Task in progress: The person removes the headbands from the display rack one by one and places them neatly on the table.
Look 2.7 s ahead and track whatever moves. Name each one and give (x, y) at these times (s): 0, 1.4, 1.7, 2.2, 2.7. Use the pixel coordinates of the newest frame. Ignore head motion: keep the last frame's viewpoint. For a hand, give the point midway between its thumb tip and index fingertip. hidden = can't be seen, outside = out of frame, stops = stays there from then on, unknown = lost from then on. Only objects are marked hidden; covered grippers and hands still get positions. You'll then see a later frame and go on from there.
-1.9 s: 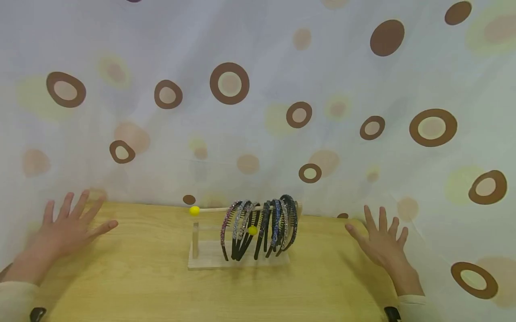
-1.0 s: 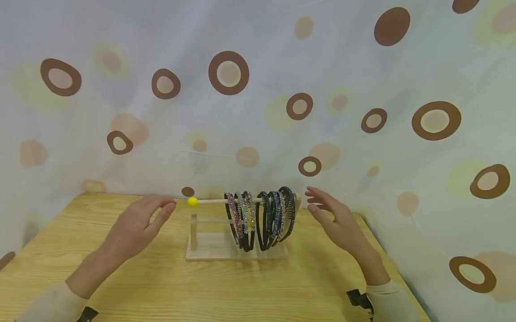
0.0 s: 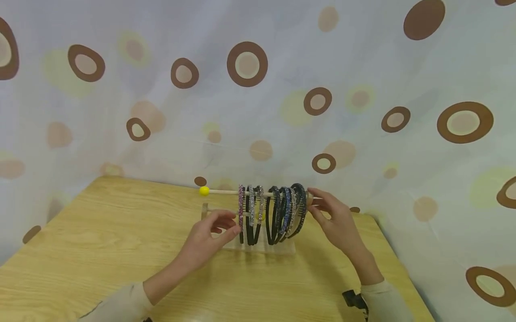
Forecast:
pink rhinestone headband: (241, 210) (237, 203) (237, 196) (232, 183) (224, 174)

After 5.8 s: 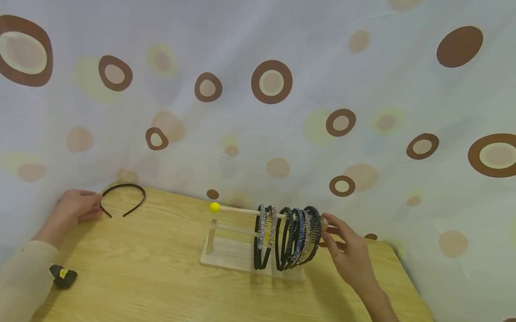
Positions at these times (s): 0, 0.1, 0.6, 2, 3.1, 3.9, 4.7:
silver rhinestone headband: (260, 233) (260, 233) (260, 233) (260, 233) (255, 220) (251, 209) (235, 180)

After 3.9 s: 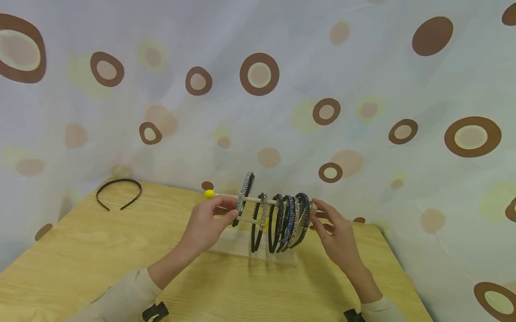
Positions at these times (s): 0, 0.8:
silver rhinestone headband: (244, 197) (227, 170)
left hand: (245, 207) (233, 189)

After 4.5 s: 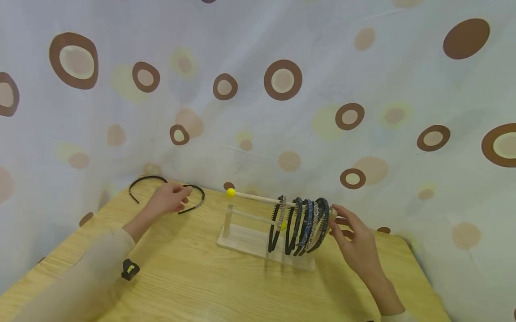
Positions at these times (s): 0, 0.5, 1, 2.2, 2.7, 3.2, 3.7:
champagne rhinestone headband: (277, 223) (277, 223) (277, 223) (281, 210) (282, 199) (272, 188) (264, 173)
left hand: (200, 191) (255, 213) (283, 221) (281, 222) (277, 215) (270, 206) (262, 193)

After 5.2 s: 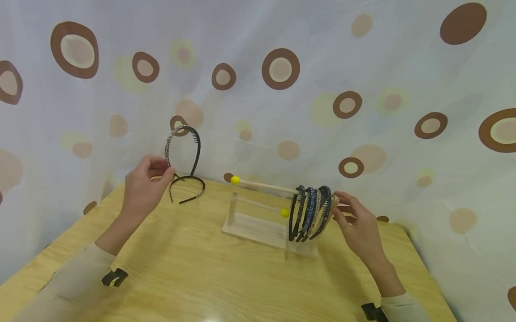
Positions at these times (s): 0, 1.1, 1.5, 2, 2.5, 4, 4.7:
champagne rhinestone headband: hidden (138, 202) (129, 210) stops

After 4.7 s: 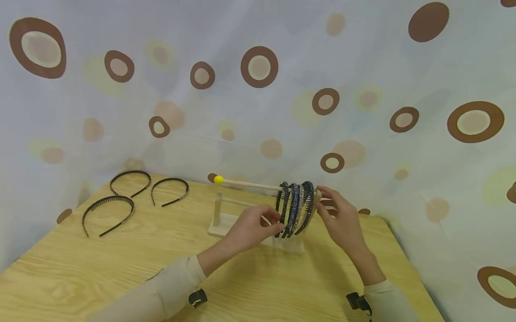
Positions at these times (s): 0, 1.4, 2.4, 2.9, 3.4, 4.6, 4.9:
black toothed headband: (281, 207) (273, 183) (244, 154) (224, 149) (180, 177) (150, 226) (150, 224)
left hand: (288, 221) (270, 200) (240, 168) (209, 154) (170, 180) (137, 227) (138, 227)

